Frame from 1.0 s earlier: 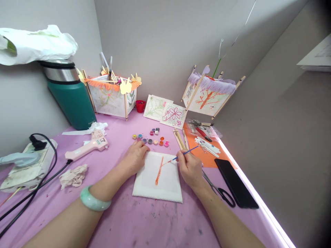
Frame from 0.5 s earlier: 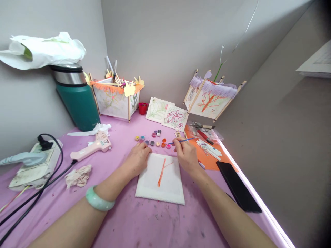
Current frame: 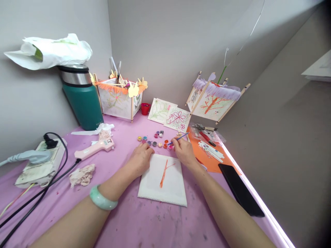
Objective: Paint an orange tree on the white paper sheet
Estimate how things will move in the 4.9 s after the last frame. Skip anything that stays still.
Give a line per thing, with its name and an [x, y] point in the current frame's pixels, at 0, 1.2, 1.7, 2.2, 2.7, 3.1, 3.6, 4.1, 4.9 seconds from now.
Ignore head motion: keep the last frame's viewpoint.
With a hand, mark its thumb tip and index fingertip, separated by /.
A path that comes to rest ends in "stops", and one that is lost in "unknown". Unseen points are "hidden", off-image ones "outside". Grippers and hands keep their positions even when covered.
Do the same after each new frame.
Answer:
blue paintbrush: [177, 139] [187, 154] [189, 154] [190, 154] [190, 154] [190, 154] [191, 153] [185, 141] [196, 160]
right hand: [175, 138]/[172, 142] [183, 152]/[180, 157] [185, 152]/[182, 157] [185, 153]/[182, 158] [185, 153]/[181, 157] [186, 153]/[183, 156] [188, 152]/[184, 155] [180, 140]/[176, 143] [190, 157]/[186, 162]

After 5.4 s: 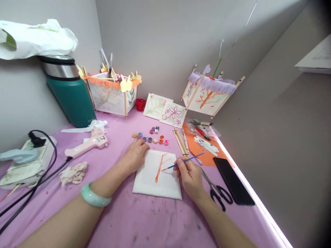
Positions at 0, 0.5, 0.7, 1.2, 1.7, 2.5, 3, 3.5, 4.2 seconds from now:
blue paintbrush: [183, 162] [181, 162] [182, 161] [189, 160] [180, 163] [189, 159] [179, 160] [190, 158] [195, 155]
right hand: [179, 161]/[176, 166] [176, 161]/[173, 166] [178, 160]/[176, 166] [185, 159]/[181, 164] [175, 162]/[173, 168] [183, 157]/[183, 167] [176, 159]/[176, 169] [185, 157]/[186, 167] [187, 154]/[187, 163]

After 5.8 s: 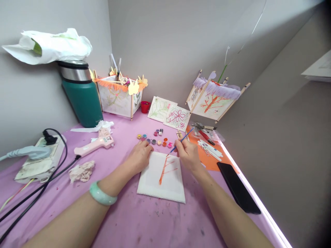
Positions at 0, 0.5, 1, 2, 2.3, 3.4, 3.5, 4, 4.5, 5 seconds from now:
right hand: [176, 141]/[175, 148] [173, 142]/[174, 150] [174, 142]/[175, 151] [173, 142]/[174, 152] [173, 142]/[175, 151] [170, 143]/[172, 152] [172, 142]/[171, 149] [172, 138]/[170, 141] unknown

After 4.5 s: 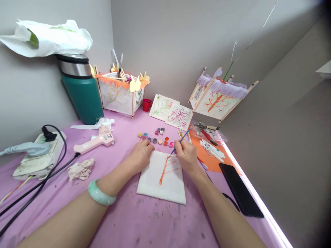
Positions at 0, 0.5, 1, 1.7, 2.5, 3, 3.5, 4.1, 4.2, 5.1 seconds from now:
blue paintbrush: [178, 140] [177, 143] [178, 143] [176, 143] [177, 142] [178, 142] [172, 145] [168, 141] [172, 139] [168, 141]

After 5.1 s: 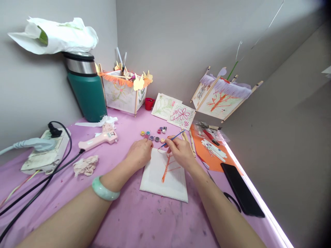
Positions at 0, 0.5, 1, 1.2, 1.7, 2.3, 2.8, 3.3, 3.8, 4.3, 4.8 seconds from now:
blue paintbrush: [171, 140] [183, 135] [184, 135] [174, 143] [172, 145] [171, 141] [170, 143] [178, 139] [182, 135] [184, 134] [173, 140]
right hand: [168, 139]/[165, 145] [178, 135]/[175, 138] [180, 134]/[177, 140] [171, 144]/[172, 152] [169, 145]/[170, 153] [167, 140]/[166, 147] [166, 142]/[168, 152] [173, 139]/[173, 148] [178, 134]/[175, 139] [178, 134]/[175, 138] [169, 139]/[169, 148]

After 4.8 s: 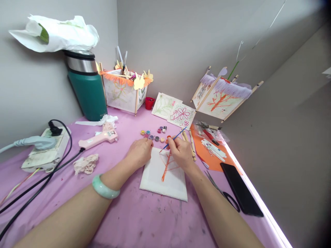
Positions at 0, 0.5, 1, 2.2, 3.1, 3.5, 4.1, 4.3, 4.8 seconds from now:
blue paintbrush: [173, 139] [171, 142] [171, 145] [173, 139] [189, 131] [182, 134] [179, 134] [183, 133] [171, 147]
right hand: [169, 138]/[169, 148] [167, 140]/[169, 150] [168, 143]/[173, 154] [168, 139]/[166, 146] [184, 130]/[181, 136] [178, 135]/[174, 138] [174, 135]/[172, 140] [179, 133]/[176, 138] [166, 152]/[169, 158]

